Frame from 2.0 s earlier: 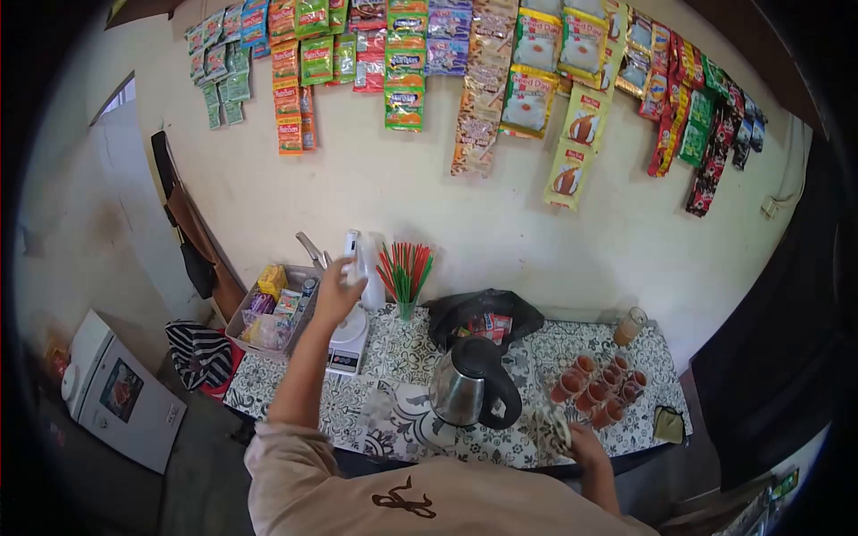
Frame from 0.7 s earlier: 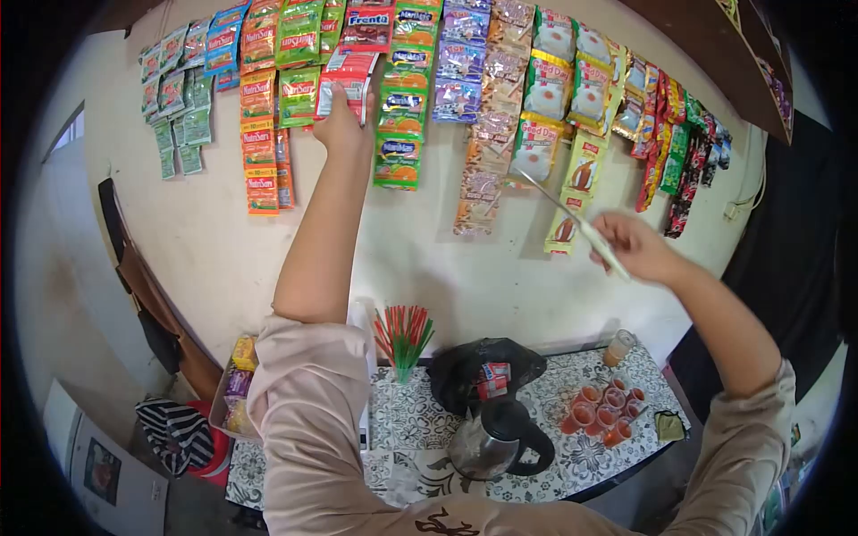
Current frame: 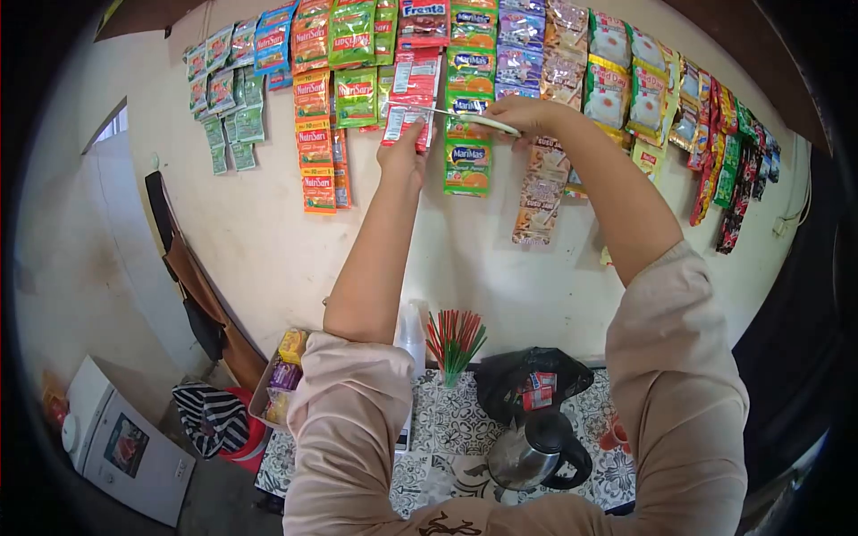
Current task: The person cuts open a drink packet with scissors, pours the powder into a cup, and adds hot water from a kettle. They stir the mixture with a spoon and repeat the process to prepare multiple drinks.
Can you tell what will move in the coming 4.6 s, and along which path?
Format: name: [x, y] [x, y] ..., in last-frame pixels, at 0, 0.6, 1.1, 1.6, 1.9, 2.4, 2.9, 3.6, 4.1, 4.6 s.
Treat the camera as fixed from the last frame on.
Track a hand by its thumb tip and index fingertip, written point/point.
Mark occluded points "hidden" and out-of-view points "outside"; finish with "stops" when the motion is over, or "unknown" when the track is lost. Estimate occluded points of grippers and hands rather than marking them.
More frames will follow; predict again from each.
white-handled scissors: [463, 118] [447, 109] [444, 115] [519, 268] [631, 436] [613, 488] [582, 463] [587, 477] stops
red drink packet: [408, 127] [409, 128] [421, 134] [411, 246] [448, 403] [506, 464] [531, 512] [542, 518] [520, 499] [517, 498]
left hand: [420, 122]/[409, 116] [428, 121]/[418, 115] [437, 130]/[429, 124] [407, 233]/[410, 237] [453, 390]/[446, 385] [508, 458]/[502, 448] [526, 517]/[529, 511] [543, 523]/[544, 521] [459, 492]/[429, 470] [448, 507]/[445, 479]
right hand: [470, 129]/[496, 136] [471, 122]/[482, 124] [465, 129]/[477, 130] [558, 284]/[549, 268] [651, 450]/[655, 441] [622, 500]/[630, 495] [588, 479]/[594, 474] [548, 535]/[538, 518] [524, 503]/[519, 497] [526, 500]/[520, 497]

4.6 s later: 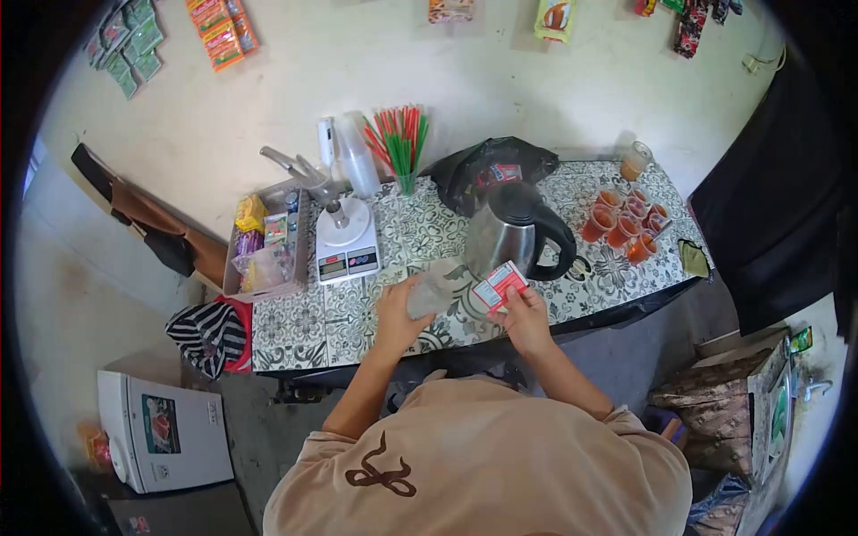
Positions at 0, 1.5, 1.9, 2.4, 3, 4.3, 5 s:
red drink packet: [500, 287] [432, 302] [428, 305] [397, 315] [403, 302] [374, 278] [374, 278]
clear plastic cup: [432, 291] [415, 309] [411, 311] [389, 321] [364, 313] [370, 340] [426, 309]
left hand: [431, 314]/[418, 280] [414, 329]/[395, 294] [410, 333]/[390, 300] [387, 342]/[366, 312] [370, 332]/[336, 310] [379, 350]/[348, 329] [437, 324]/[413, 287]
right hand: [511, 287]/[502, 284] [432, 307]/[434, 298] [426, 312]/[427, 303] [397, 319]/[398, 311] [400, 307]/[397, 289] [419, 271]/[435, 266] [524, 229]/[547, 205]

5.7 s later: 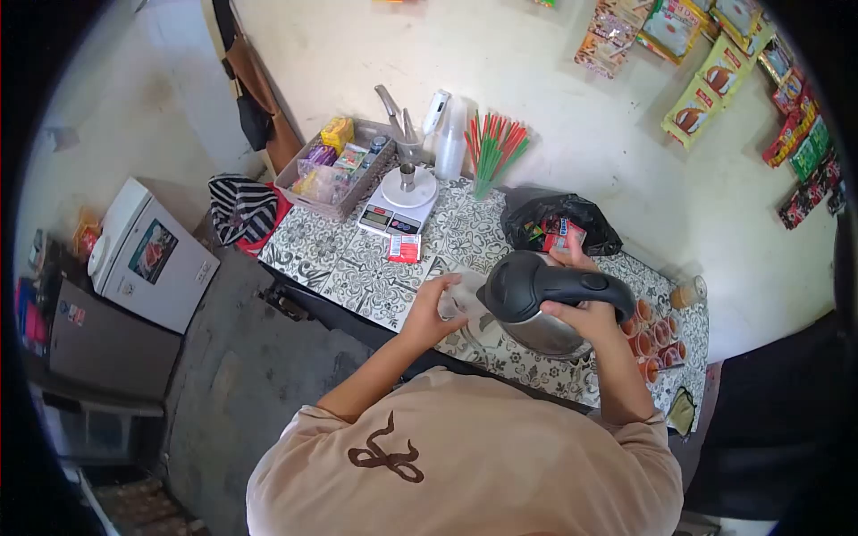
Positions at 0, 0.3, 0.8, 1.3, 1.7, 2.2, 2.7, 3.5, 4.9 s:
clear plastic cup: [463, 297] [469, 318] [469, 330] [474, 326] [467, 314] [427, 312] [425, 321] [437, 341] [381, 300]
steel and black kettle: [543, 303] [552, 314] [557, 317] [568, 315] [566, 302] [514, 273] [513, 271] [516, 270] [495, 263]
left hand: [464, 319]/[457, 278] [469, 340]/[461, 297] [468, 348]/[461, 308] [470, 345]/[467, 305] [472, 332]/[462, 294] [442, 324]/[413, 289] [445, 334]/[413, 299] [457, 353]/[420, 320] [406, 312]/[379, 279]
right hand: [538, 312]/[573, 231] [534, 323]/[551, 229] [535, 332]/[543, 236] [548, 328]/[558, 234] [550, 293]/[576, 222] [517, 257]/[564, 238] [496, 320]/[522, 287] [545, 353]/[547, 344] [517, 291]/[535, 283]

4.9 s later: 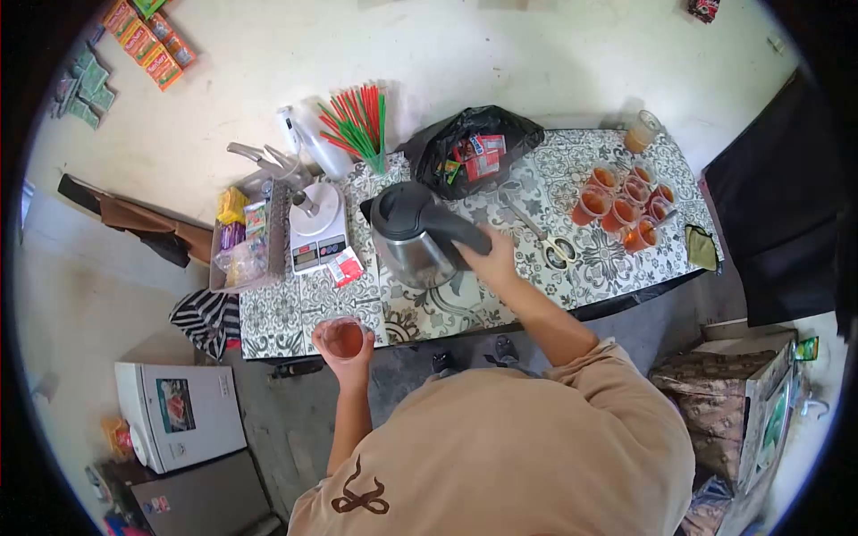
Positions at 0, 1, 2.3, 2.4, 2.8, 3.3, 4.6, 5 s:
clear plastic cup: [343, 340] [278, 341] [500, 341] [539, 335] [581, 340] [497, 407] [230, 503] [195, 480]
steel and black kettle: [420, 237] [354, 302] [419, 236] stops
long metal spoon: [665, 216] [665, 216] [666, 221] [667, 224] [685, 215] [540, 357] hidden hidden
left hand: [372, 335]/[329, 323] [297, 334]/[264, 325] [528, 345]/[493, 319] [563, 339]/[531, 312] [603, 343]/[577, 318] [522, 404]/[481, 391] [232, 493]/[215, 494] [198, 467]/[187, 474]
right hand: [458, 248]/[471, 229] [411, 308]/[415, 291] [666, 217]/[673, 213] [668, 218]/[669, 214] [714, 218]/[716, 211] [586, 323]/[577, 318] [211, 508]/[212, 514] [178, 476]/[177, 483]

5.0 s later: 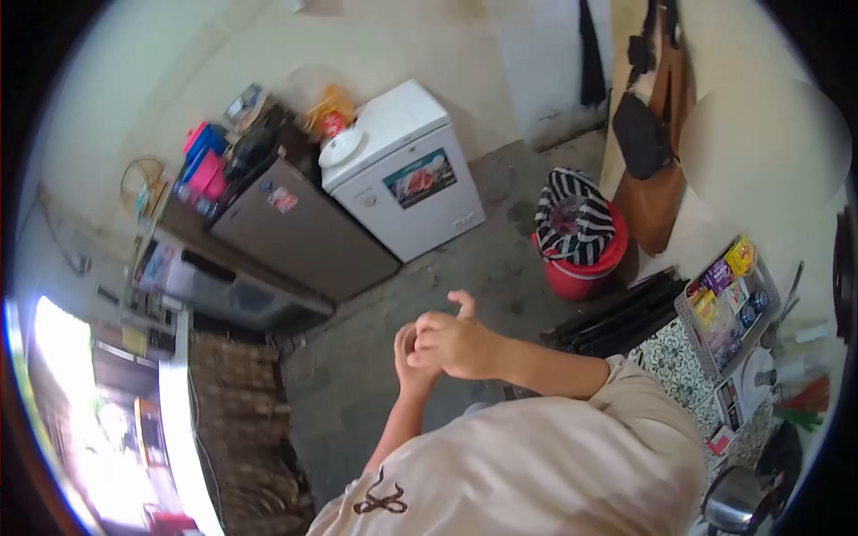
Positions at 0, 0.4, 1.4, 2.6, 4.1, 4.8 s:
clear plastic cup: [417, 347] [401, 264] [529, 157] [540, 123] [532, 133] [546, 141]
long metal spoon: hidden [401, 243] [525, 126] [560, 192] [572, 223] [561, 178]
black and white striped plastic bag: [574, 217] [574, 217] [574, 217] [571, 207] [575, 238] [573, 200]
left hand: [447, 351]/[414, 326] [418, 274]/[399, 247] [530, 170]/[539, 151] [534, 133]/[550, 122] [527, 143]/[542, 131] [535, 149]/[557, 143]
right hand: [433, 359]/[421, 367] [411, 280]/[405, 285] [510, 159]/[506, 150] [560, 222]/[563, 222] [573, 245]/[576, 243] [558, 216]/[562, 217]

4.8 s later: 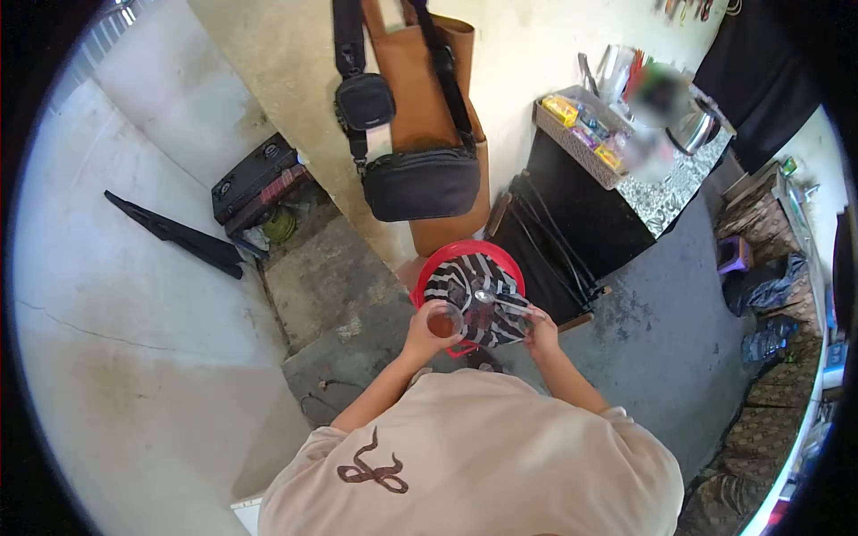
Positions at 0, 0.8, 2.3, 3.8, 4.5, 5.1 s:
clear plastic cup: [442, 322] [405, 336] [434, 361] [482, 314] [466, 339] [470, 340]
long metal spoon: [507, 303] [488, 311] [518, 323] [515, 294] [484, 299] [478, 304]
black and white striped plastic bag: [476, 297] [455, 303] [474, 306] [482, 287] [472, 301] [471, 300]
left hand: [461, 339]/[444, 304] [421, 351]/[403, 320] [448, 381]/[439, 347] [501, 327]/[477, 300] [488, 352]/[463, 321] [492, 352]/[466, 323]
right hand: [535, 311]/[530, 306] [507, 310]/[504, 307] [542, 333]/[535, 327] [531, 285]/[528, 283] [499, 294]/[493, 296] [495, 304]/[490, 304]

